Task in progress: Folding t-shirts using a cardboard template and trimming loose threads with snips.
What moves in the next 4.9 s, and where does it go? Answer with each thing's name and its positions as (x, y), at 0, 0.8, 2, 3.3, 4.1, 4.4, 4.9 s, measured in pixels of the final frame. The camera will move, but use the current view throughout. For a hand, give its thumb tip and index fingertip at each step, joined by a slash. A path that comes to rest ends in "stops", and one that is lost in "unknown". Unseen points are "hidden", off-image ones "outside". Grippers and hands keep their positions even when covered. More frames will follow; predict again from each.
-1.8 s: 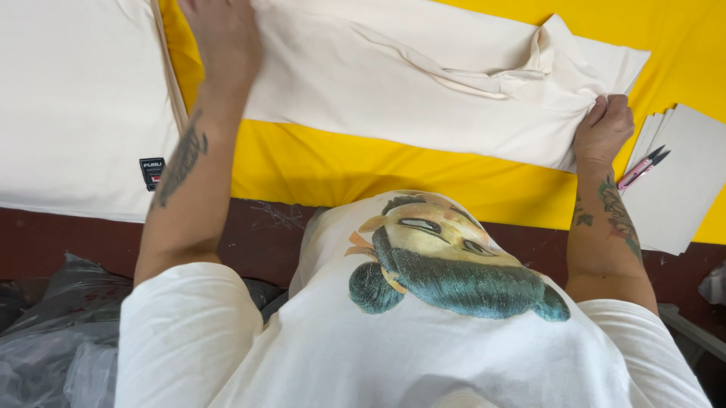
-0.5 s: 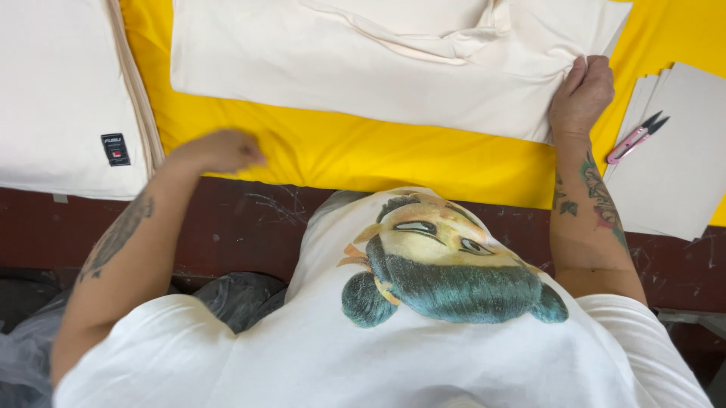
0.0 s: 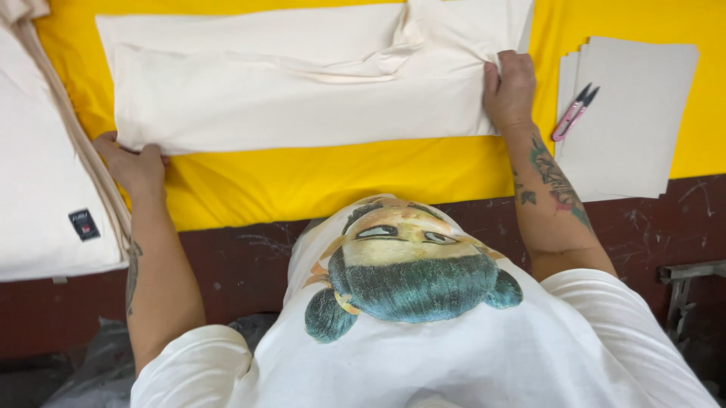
cream FUBU t-shirt: (312, 77) (325, 82) (312, 86) (331, 88) (327, 79) (326, 84) (315, 84)
left hand: (145, 149)/(117, 135) (399, 84)/(410, 61) (378, 88)/(354, 59) (140, 58)/(143, 60) (119, 100)/(111, 95) (126, 60)/(128, 54) (192, 92)/(171, 64)
right hand: (490, 64)/(498, 58) (495, 48)/(495, 59) (485, 53)/(498, 59) (504, 53)/(504, 55) stops

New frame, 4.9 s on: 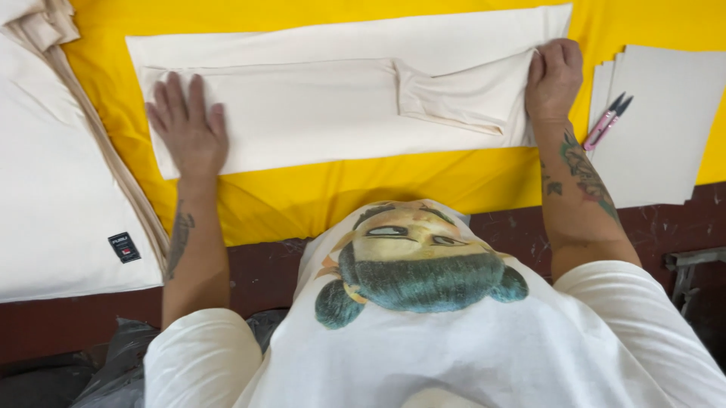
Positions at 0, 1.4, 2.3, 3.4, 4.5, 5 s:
cream FUBU t-shirt: (346, 93) (418, 93) (358, 89) (400, 80) (569, 84) (542, 91)
left hand: (219, 104)/(198, 77) (503, 98)/(529, 77) (175, 113)/(134, 98) (260, 28)/outside (538, 111)/(543, 78) (430, 143)/(438, 142)
right hand: (540, 52)/(541, 56) (558, 137)/(567, 141) (442, 103)/(469, 62) (400, 183)/(403, 144) (543, 146)/(564, 130) (656, 107)/(649, 117)

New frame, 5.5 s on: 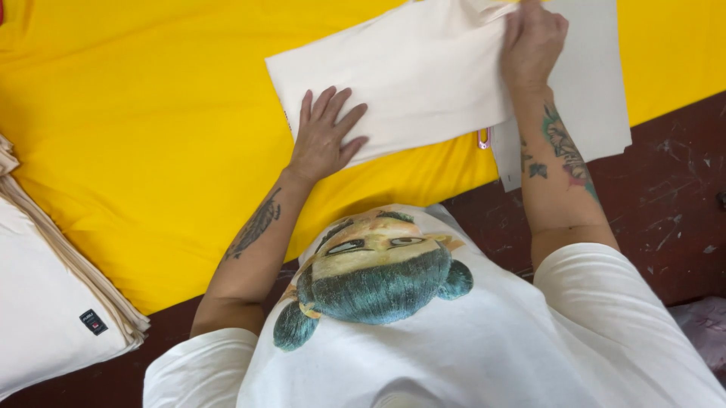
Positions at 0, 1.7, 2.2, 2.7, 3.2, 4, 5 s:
cream FUBU t-shirt: (397, 79) (389, 76) (285, 145) (282, 143) (278, 147) (277, 141) (279, 137)
pink thread snips: (484, 136) (484, 136) (484, 136) (484, 136) (472, 115) (480, 118) (480, 118)
left hand: (365, 137)/(364, 109) (275, 126)/(323, 51) (214, 208)/(201, 198) (219, 200)/(217, 193) (217, 206)/(211, 198) (343, 114)/(343, 103) (298, 114)/(284, 116)
right hand: (520, 10)/(520, 14) (513, 8)/outside (376, 98)/(398, 62) (381, 81)/(399, 81) (471, 118)/(484, 117) (354, 129)/(362, 113) (371, 84)/(386, 83)

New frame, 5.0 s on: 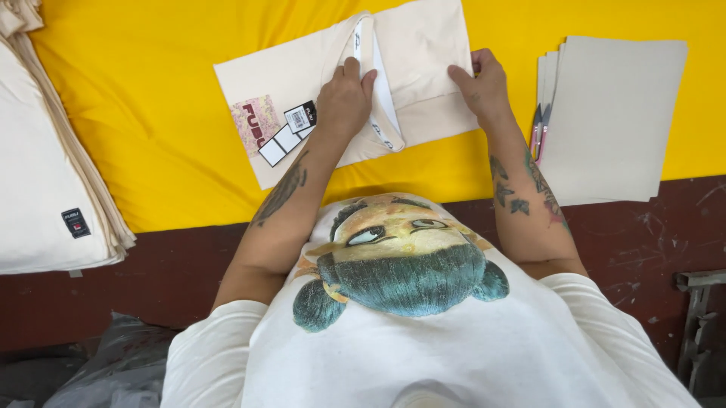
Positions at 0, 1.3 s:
cream FUBU t-shirt: (346, 91) (361, 79)
left hand: (373, 73)/(356, 72) (390, 56)/(394, 49)
right hand: (453, 67)/(467, 71) (466, 93)/(479, 77)

